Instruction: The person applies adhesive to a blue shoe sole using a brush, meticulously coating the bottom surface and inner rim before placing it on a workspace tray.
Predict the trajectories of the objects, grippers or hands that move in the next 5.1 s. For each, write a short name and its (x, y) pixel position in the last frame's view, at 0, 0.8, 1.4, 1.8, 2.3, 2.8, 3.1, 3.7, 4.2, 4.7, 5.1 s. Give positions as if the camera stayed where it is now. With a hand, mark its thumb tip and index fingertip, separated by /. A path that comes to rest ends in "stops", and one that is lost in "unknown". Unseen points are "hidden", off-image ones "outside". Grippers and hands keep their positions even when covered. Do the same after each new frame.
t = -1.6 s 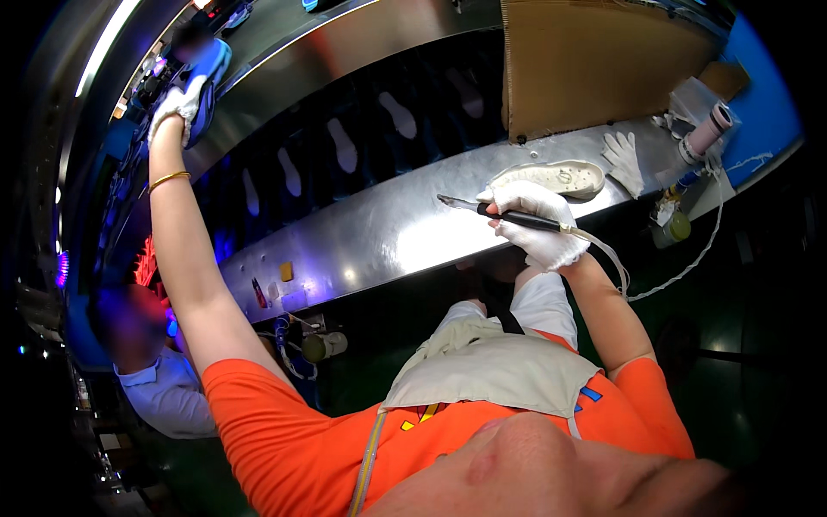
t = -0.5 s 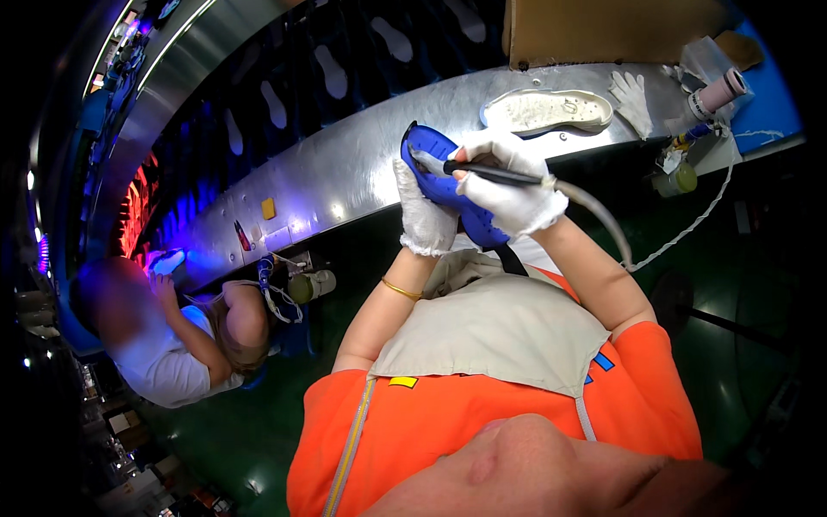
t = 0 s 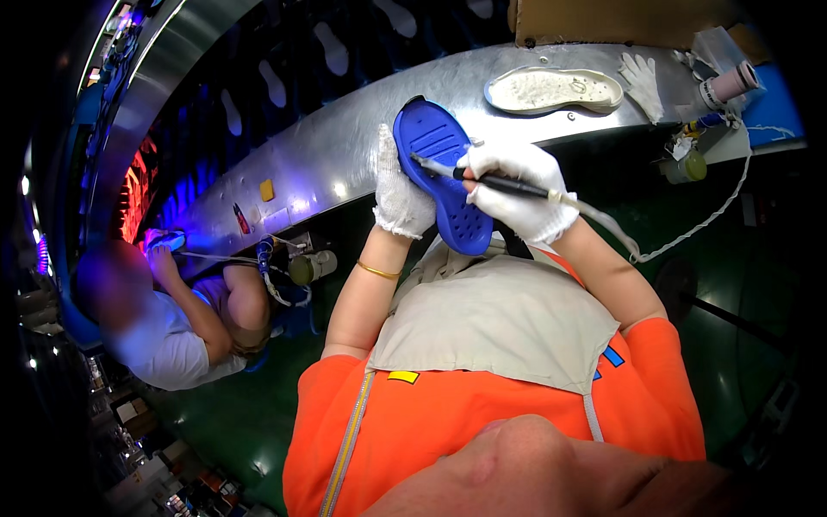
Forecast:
black-handled glue brush with feed tube: (488, 180) (487, 183) (475, 157) (472, 152) (473, 144) (494, 108) (492, 120) (474, 138) (474, 148) (478, 144) (478, 138)
blue shoe sole: (443, 174) (408, 134) (371, 93) (414, 90) (407, 102) (347, 70) (405, 134) (429, 134) (402, 122) (395, 89) (394, 80)
left hand: (376, 132)/(438, 122) (339, 143)/(432, 96) (291, 128)/(399, 61) (357, 71)/(435, 71) (386, 52)/(429, 80) (263, 76)/(345, 38) (371, 125)/(404, 110) (375, 115)/(422, 95) (338, 112)/(399, 84) (347, 115)/(398, 84) (340, 96)/(394, 66)
right hand: (477, 190)/(475, 176) (474, 194)/(475, 182) (463, 167)/(463, 156) (463, 169)/(456, 159) (467, 162)/(463, 153) (480, 124)/(479, 110) (470, 129)/(473, 117) (463, 150)/(462, 132) (458, 161)/(453, 149) (459, 154)/(456, 143) (463, 148)/(458, 137)

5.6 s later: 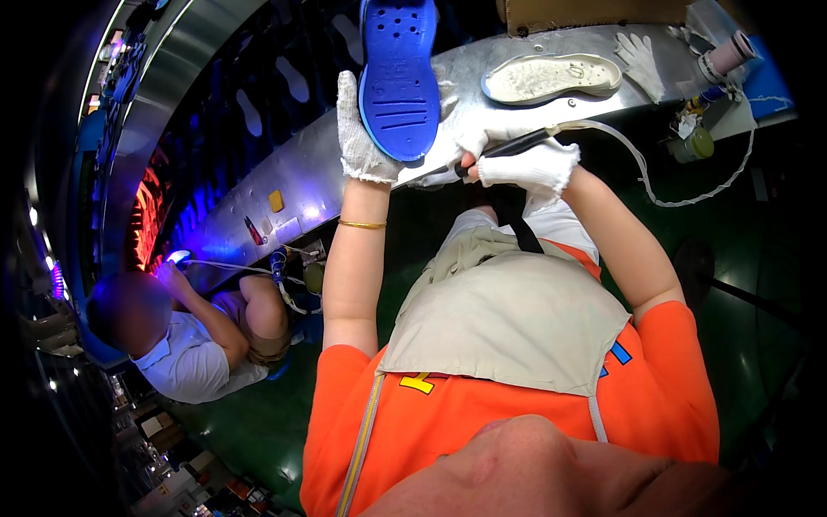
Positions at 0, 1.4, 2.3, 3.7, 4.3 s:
black-handled glue brush with feed tube: (485, 158) (510, 99) (478, 100) (504, 71) (511, 59)
blue shoe sole: (398, 75) (424, 94) (420, 108) (340, 67) outside
left hand: (344, 76)/(409, 55) (381, 72)/(431, 76) (371, 118)/(422, 90) (274, 77)/(351, 42) outside
right hand: (475, 172)/(466, 164) (504, 118)/(489, 106) (455, 109)/(447, 98) (495, 84)/(484, 72) (504, 73)/(498, 58)

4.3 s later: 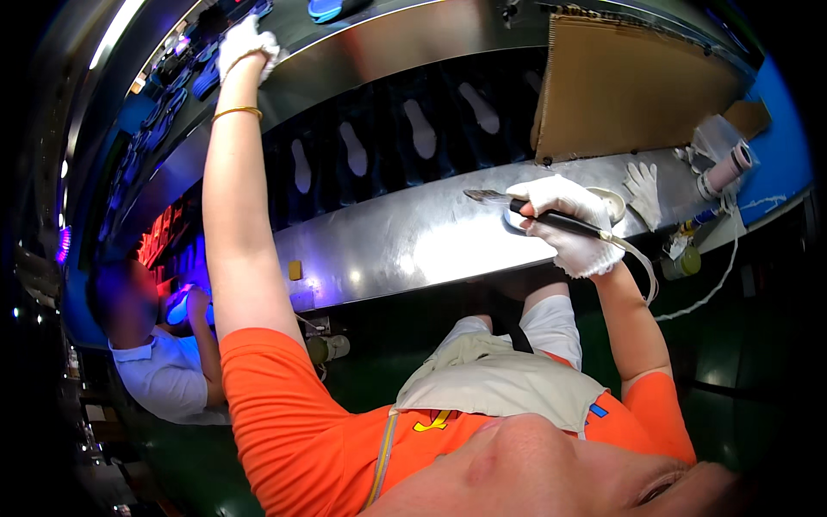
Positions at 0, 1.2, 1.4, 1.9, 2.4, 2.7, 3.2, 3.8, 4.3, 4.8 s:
black-handled glue brush with feed tube: (536, 212) (526, 243) (529, 246) (510, 249) (497, 277) (496, 302) (509, 326) (486, 298) (497, 290) (489, 278)
blue shoe sole: hidden (240, 93) (279, 127) (451, 284) (462, 286) (457, 296) (466, 302) (403, 241) (435, 233) (436, 235)
left hand: (264, 37)/(256, 16) (234, 107)/(231, 99) (270, 111)/(280, 97) (380, 259)/(443, 230) (404, 259)/(451, 241) (403, 259)/(454, 247) (424, 286)/(481, 281) (342, 256)/(423, 201) (385, 251)/(460, 208) (420, 197)/(455, 224)
right hand: (528, 222)/(527, 212) (513, 251)/(509, 235) (517, 252)/(515, 232) (491, 254)/(495, 237) (486, 287)/(487, 271) (485, 312)/(485, 302) (495, 333)/(499, 324) (472, 307)/(475, 295) (487, 309)/(483, 300) (481, 295)/(477, 286)

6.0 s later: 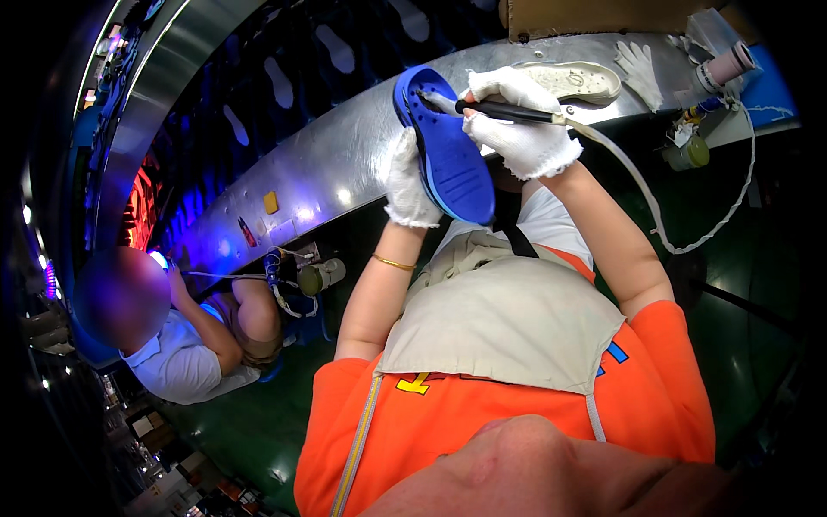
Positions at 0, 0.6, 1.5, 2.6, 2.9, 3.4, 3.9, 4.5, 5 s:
black-handled glue brush with feed tube: (488, 110) (474, 164) (485, 146) (468, 150) (480, 144) (488, 124) (477, 137) (466, 154) (482, 91)
blue shoe sole: (443, 146) (419, 130) (394, 86) (424, 81) (446, 111) (445, 120) (412, 87) (409, 108) (432, 114)
left hand: (407, 132)/(443, 112) (366, 123)/(419, 99) (342, 120)/(395, 80) (368, 70)/(421, 69) (412, 80)/(442, 97) (431, 82)/(456, 105) (362, 84)/(421, 76) (367, 125)/(410, 100) (384, 122)/(431, 94)
right hand: (473, 121)/(471, 99) (462, 176)/(453, 154) (469, 160)/(467, 147) (464, 165)/(459, 157) (475, 166)/(464, 156) (491, 148)/(483, 136) (469, 154)/(459, 142) (451, 166)/(445, 156) (457, 101)/(454, 85)

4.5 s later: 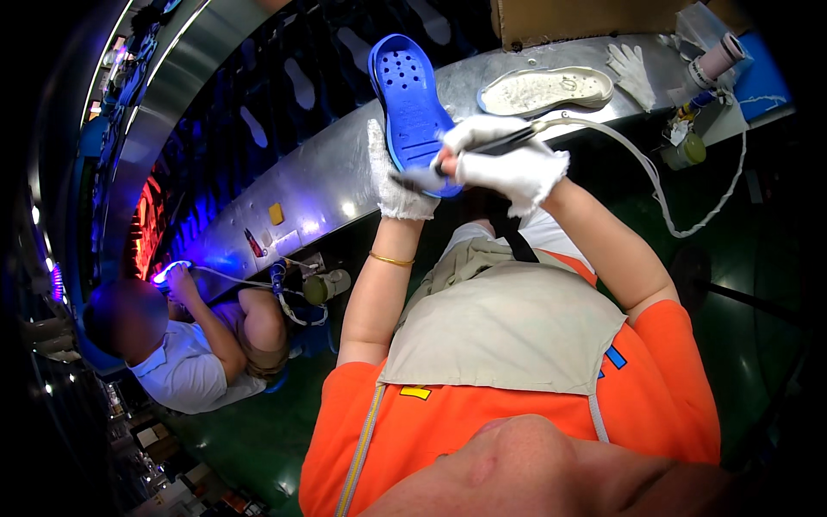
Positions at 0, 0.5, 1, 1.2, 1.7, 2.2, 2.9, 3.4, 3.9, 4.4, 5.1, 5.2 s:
black-handled glue brush with feed tube: (468, 156) (481, 96) (464, 103) (463, 89) (522, 68) (504, 83) (497, 121) (515, 111) (466, 161) (492, 186) (493, 180) (478, 182)
blue shoe sole: (413, 116) (436, 121) (418, 119) (411, 108) outside outside hidden hidden hidden hidden hidden hidden
blue shoe sole: hidden hidden hidden hidden hidden hidden (181, 48) (373, 137) (444, 175) (444, 198) (414, 161) (397, 150)
left hand: (374, 133)/(414, 108) (390, 129)/(433, 101) (373, 119)/(418, 95) (363, 109)/(410, 91) outside (156, 56)/(135, 55) (181, 72)/(163, 76) (318, 140)/(385, 95) (378, 153)/(431, 128) (381, 156)/(436, 145) (348, 167)/(430, 127) (335, 164)/(412, 114)
right hand: (453, 168)/(447, 159) (457, 106)/(455, 91) (450, 112)/(444, 99) (464, 104)/(454, 95) (508, 85)/(502, 68) (497, 97)/(490, 80) (489, 136)/(480, 120) (506, 116)/(505, 99) (454, 167)/(451, 147) (481, 201)/(477, 187) (474, 196)/(474, 185) (464, 196)/(465, 182)

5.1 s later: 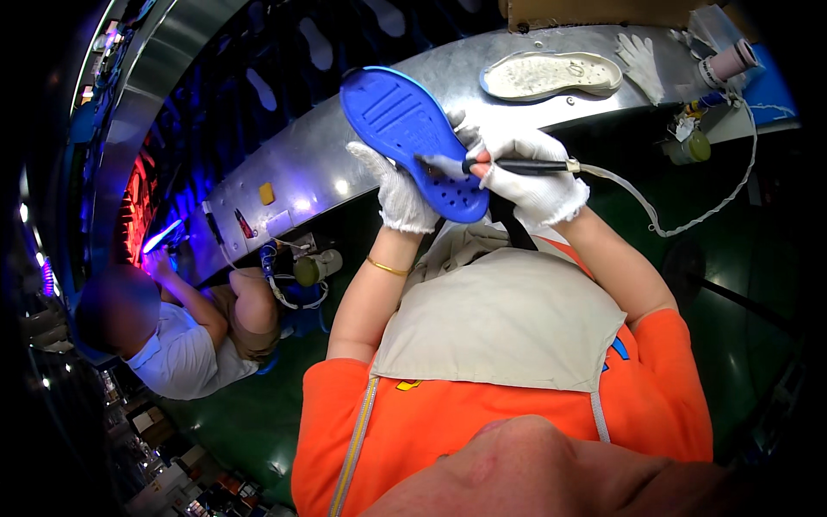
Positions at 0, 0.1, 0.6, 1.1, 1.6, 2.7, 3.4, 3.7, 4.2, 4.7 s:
black-handled glue brush with feed tube: (498, 165) (481, 167) (472, 140) (468, 138) (468, 133) (505, 95) (462, 120) (470, 125) (470, 147) (472, 145)
blue shoe sole: (413, 142) (396, 130) (351, 102) (401, 93) (396, 104) (401, 89) (435, 139) (425, 130) (393, 118) (387, 87)
left hand: (344, 148)/(431, 107) (330, 144)/(413, 93) (280, 139)/(381, 61) (344, 68)/(422, 69) (375, 54)/(418, 80) (362, 122)/(393, 83) (372, 120)/(419, 93) (358, 119)/(408, 90) (324, 116)/(392, 82) (335, 121)/(391, 83)
right hand: (477, 181)/(477, 170) (467, 181)/(468, 167) (462, 151)/(460, 138) (463, 159)/(456, 150) (463, 154)/(457, 143) (511, 95)/(499, 80) (453, 124)/(449, 106) (456, 138)/(455, 120) (454, 157)/(451, 144) (456, 158)/(455, 144)

